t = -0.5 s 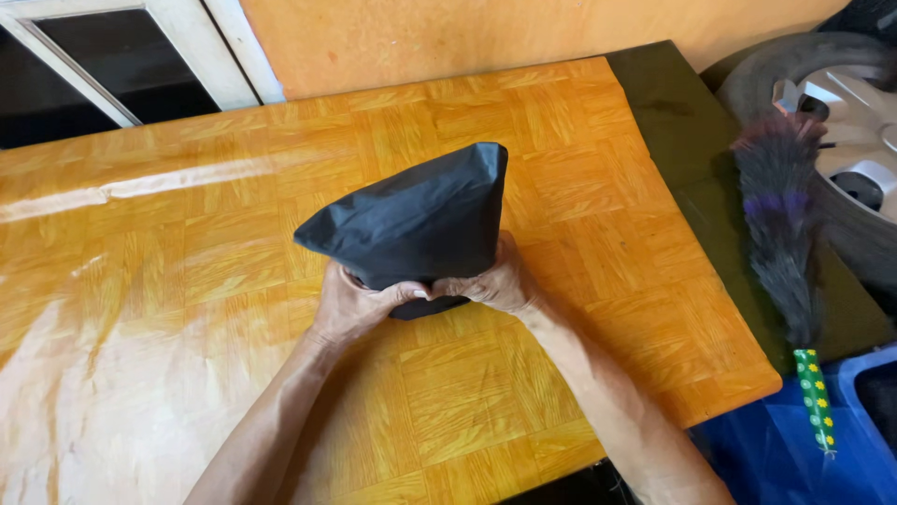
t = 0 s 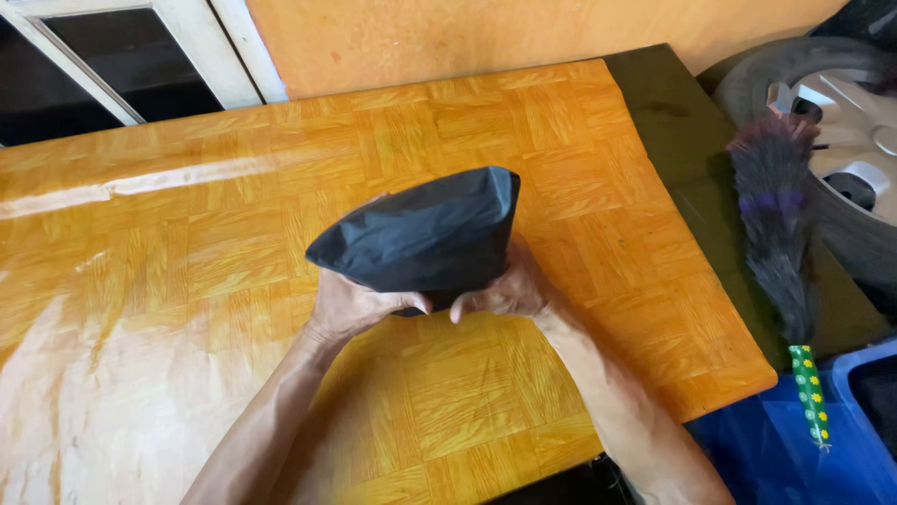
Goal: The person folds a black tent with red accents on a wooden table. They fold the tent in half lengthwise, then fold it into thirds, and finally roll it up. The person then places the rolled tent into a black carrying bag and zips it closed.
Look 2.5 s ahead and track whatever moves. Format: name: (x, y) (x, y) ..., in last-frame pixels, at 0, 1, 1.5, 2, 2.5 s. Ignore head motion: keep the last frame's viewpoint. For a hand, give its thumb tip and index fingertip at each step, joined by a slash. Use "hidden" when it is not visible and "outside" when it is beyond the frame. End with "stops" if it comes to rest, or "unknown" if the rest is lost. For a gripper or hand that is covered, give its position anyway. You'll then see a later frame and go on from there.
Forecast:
left hand: (431, 298)/(406, 227) (437, 293)/(415, 234) (441, 298)/(425, 238) (441, 309)/(393, 205) (442, 309)/(413, 245)
right hand: (447, 316)/(446, 249) (439, 278)/(450, 229) (450, 294)/(460, 231) (482, 281)/(444, 225) (460, 283)/(460, 247)

